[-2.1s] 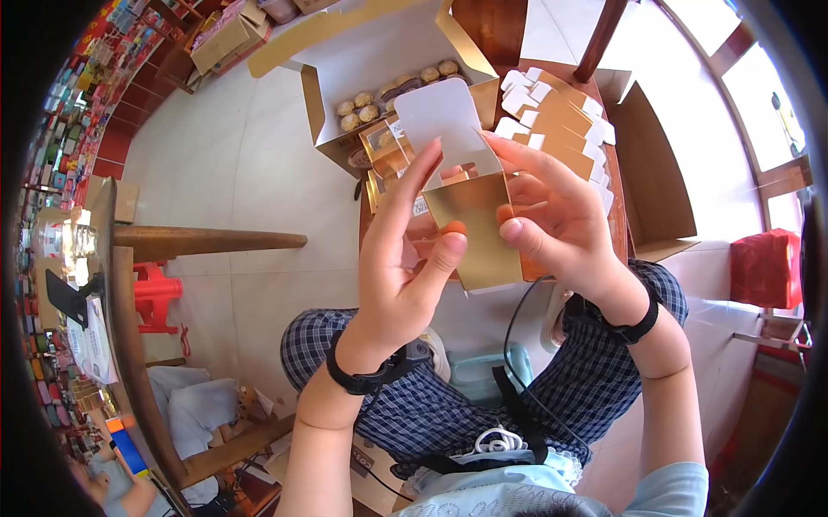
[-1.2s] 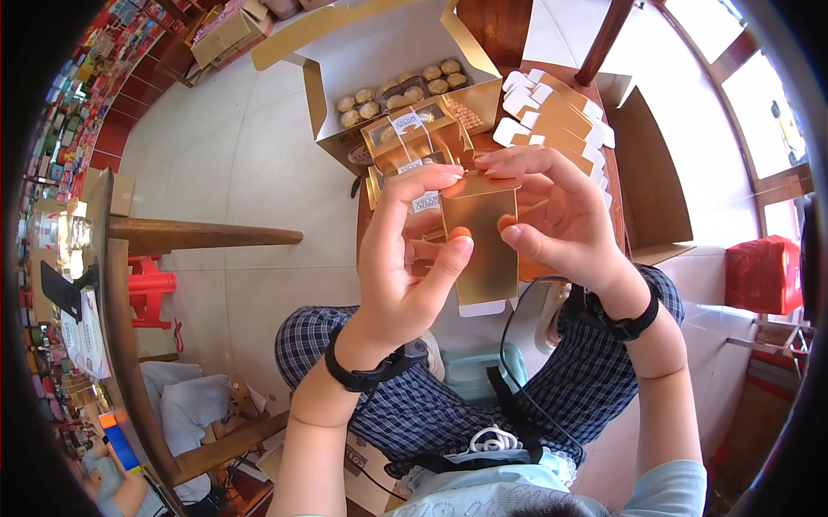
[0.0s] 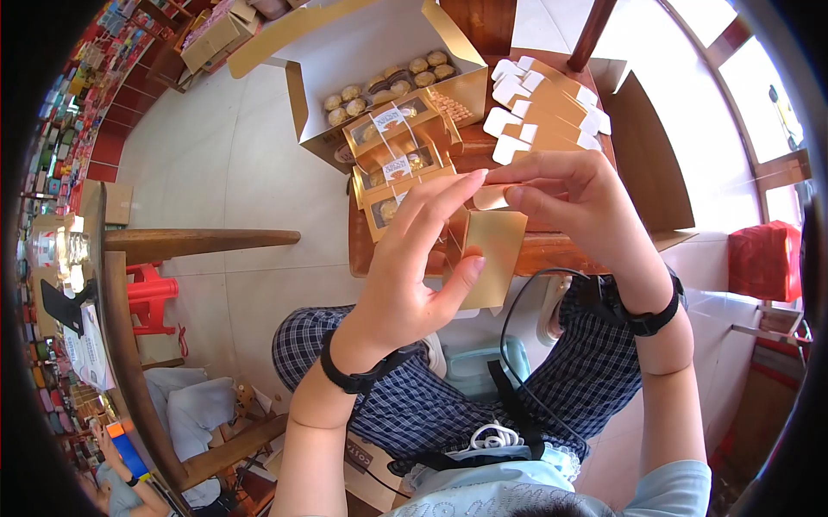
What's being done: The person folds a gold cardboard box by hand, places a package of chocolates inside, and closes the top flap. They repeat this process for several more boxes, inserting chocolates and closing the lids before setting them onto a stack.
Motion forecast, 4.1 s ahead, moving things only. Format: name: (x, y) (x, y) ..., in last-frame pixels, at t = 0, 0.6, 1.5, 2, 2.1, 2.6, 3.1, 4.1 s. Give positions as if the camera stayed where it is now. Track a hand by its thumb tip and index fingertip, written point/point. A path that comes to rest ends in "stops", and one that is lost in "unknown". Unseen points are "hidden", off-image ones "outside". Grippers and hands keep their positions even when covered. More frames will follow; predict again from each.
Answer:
small gold window box: (489, 252) (491, 250) (485, 254) (481, 244) (516, 195) (272, 210) (210, 209) (387, 256)
clear pack of gold chocolates: (392, 93) (392, 93) (392, 93) (392, 93) (392, 93) (392, 93) (392, 93) (490, 89)
left hand: (479, 257)/(480, 179) (483, 258)/(494, 201) (477, 261)/(462, 188) (486, 277)/(442, 165) (448, 264)/(394, 150) (261, 237)/(331, 169) (190, 232)/(244, 163) (411, 316)/(395, 214)
right hand: (509, 193)/(488, 174) (505, 200)/(500, 185) (507, 244)/(489, 196) (510, 222)/(489, 150) (546, 218)/(546, 102) (435, 167)/(379, 136) (413, 97)/(397, 82) (523, 107)/(508, 55)

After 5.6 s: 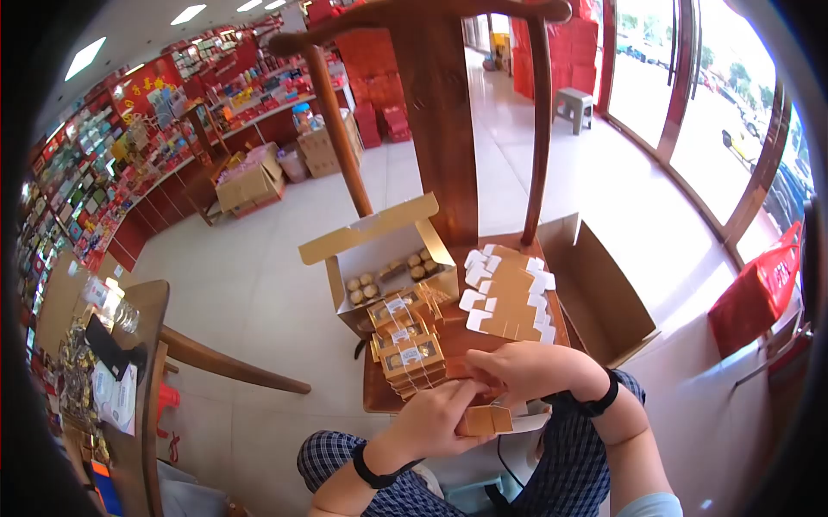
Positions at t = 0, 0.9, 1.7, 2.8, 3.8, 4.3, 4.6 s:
small gold window box: (489, 416) (516, 480) (499, 487) (484, 493) (473, 510) (475, 508) (483, 502)
clear pack of gold chocolates: hidden (514, 460) (495, 457) (463, 483) hidden hidden hidden
left hand: (494, 433)/(488, 387) (520, 472)/(502, 436) (505, 488)/(493, 445) (483, 513)/(475, 460) (480, 501)/(472, 471) (472, 492)/(469, 468) (487, 483)/(478, 462)
right hand: (495, 408)/(481, 378) (516, 471)/(532, 423) (513, 475)/(509, 449) (630, 496)/(613, 513) (492, 495)/(490, 471) (490, 489)/(494, 471) (494, 481)/(496, 462)

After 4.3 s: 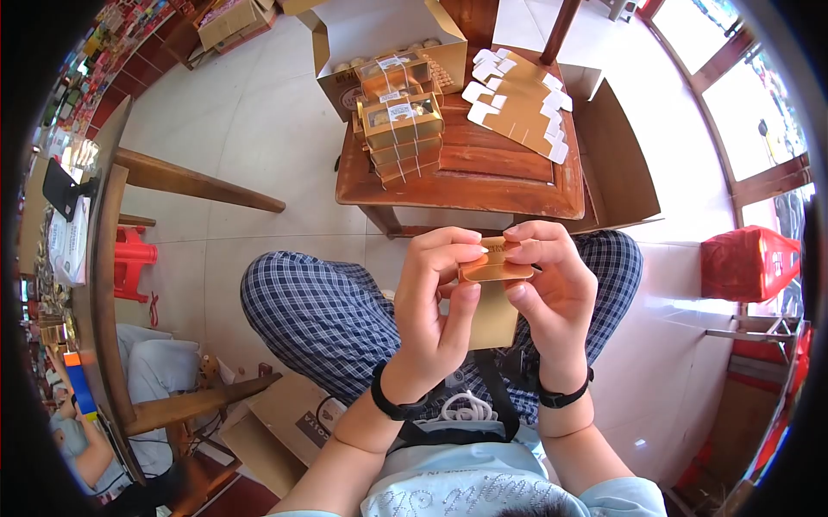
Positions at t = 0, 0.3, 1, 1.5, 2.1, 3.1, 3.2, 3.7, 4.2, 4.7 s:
small gold window box: (493, 297) (498, 295) (502, 301) (493, 304) (499, 222) (463, 136) stops
small gold window box: (517, 121) (517, 121) (517, 121) (517, 121) (517, 121) (517, 128) (519, 134) (490, 255) (495, 282) (474, 300)
left hand: (477, 284)/(471, 246) (496, 278)/(484, 243) (509, 288)/(512, 244) (498, 282)/(499, 249) (484, 267)/(441, 196) (471, 246)/(470, 226) (473, 248)/(472, 228) (494, 264)/(505, 233) (515, 307)/(530, 273) (492, 338)/(510, 299)
right hand: (501, 288)/(509, 257) (505, 276)/(511, 247) (522, 266)/(520, 254) (519, 283)/(513, 262) (529, 251)/(537, 207) (516, 144)/(531, 104) (521, 138)/(535, 111) (524, 230)/(532, 238) (519, 283)/(531, 246) (485, 316)/(475, 239)

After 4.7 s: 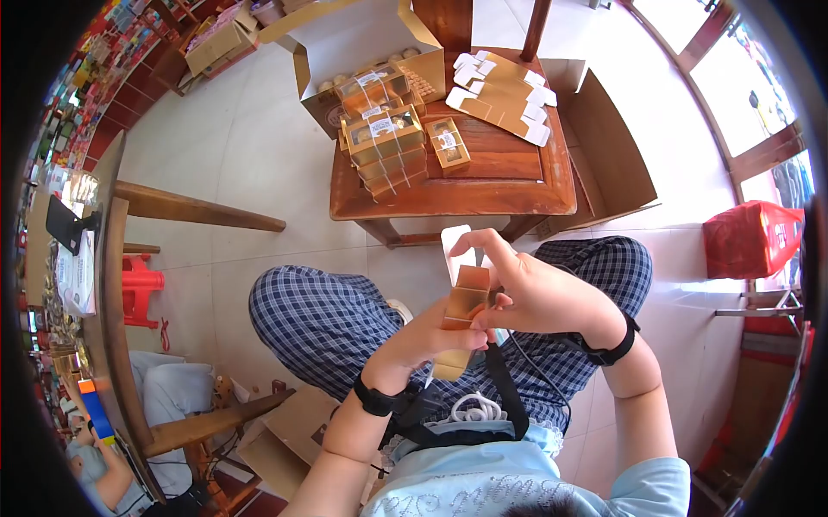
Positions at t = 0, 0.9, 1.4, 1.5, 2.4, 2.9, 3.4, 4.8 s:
small gold window box: (464, 305) (452, 285) (452, 274) (450, 270) (482, 288) (484, 306) (482, 309) (490, 327)
left hand: (484, 340)/(502, 300) (412, 281)/(458, 266) (435, 272)/(460, 274) (422, 269)/(458, 259) (479, 292)/(461, 236) (473, 295)/(471, 265) (472, 289)/(458, 253) (492, 315)/(482, 267)
right hand: (477, 319)/(459, 246) (472, 282)/(466, 262) (463, 307)/(481, 249) (465, 308)/(479, 239) (490, 302)/(495, 235) (497, 304)/(494, 270) (500, 290)/(505, 255) (508, 282)/(497, 266)

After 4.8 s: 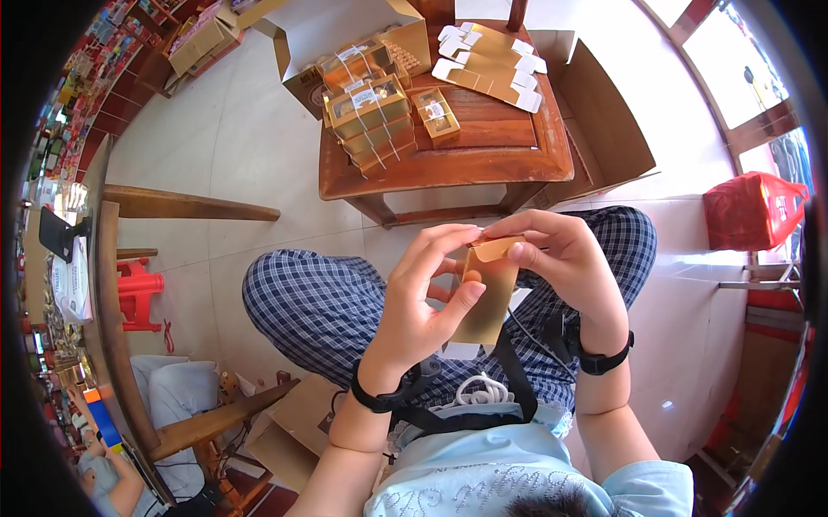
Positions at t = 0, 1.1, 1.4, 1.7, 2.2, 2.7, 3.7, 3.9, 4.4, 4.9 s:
small gold window box: (486, 291) (487, 293) (486, 301) (484, 295) (407, 238) (254, 136) (243, 140) (246, 145) (414, 155) (437, 143)
clear pack of gold chocolates: hidden hidden hidden hidden hidden hidden (369, 28) (353, 14) (479, 23) (509, 71)
left hand: (490, 282)/(476, 231) (489, 282)/(472, 237) (492, 289)/(473, 243) (489, 289)/(472, 253) (344, 233)/(442, 190) (236, 139)/(285, 109) (237, 138)/(271, 120) (238, 144)/(274, 123) (431, 193)/(411, 95) (464, 175)/(439, 88)
right hand: (506, 246)/(492, 230) (509, 279)/(493, 240) (514, 287)/(500, 253) (507, 280)/(495, 252) (468, 332)/(425, 360) (356, 19)/(350, 22) (359, 29)/(356, 25) (366, 21)/(357, 8) (521, 11)/(482, 1) (555, 86)/(470, 27)

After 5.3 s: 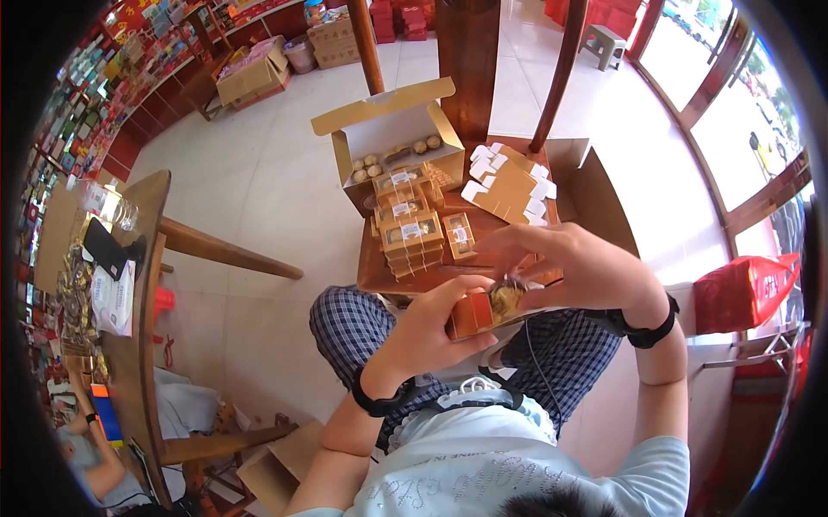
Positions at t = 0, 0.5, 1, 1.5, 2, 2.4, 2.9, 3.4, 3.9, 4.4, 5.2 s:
small gold window box: (476, 314) (502, 324) (488, 292) (499, 307) (489, 326) (485, 325) (485, 321) (491, 326) (492, 326) (495, 325) (474, 324)
clear pack of gold chocolates: (506, 299) (495, 297) (487, 296) (493, 312) (484, 330) (478, 329) (480, 325) (488, 329) (488, 330) (487, 334) (470, 327)
left hand: (493, 341)/(487, 283) (513, 355)/(505, 304) (461, 267)/(479, 259) (498, 299)/(501, 267) (489, 317)/(497, 291) (484, 303)/(494, 282) (479, 303)/(484, 272) (484, 312)/(487, 277) (484, 313)/(489, 279) (482, 315)/(485, 282) (466, 302)/(466, 266)
right hand: (520, 311)/(479, 240) (514, 323)/(477, 267) (499, 297)/(498, 256) (538, 254)/(527, 258) (507, 313)/(498, 301) (504, 309)/(498, 295) (505, 306)/(499, 290) (508, 317)/(497, 302) (508, 318)/(502, 304) (502, 322)/(497, 314) (495, 315)/(477, 285)

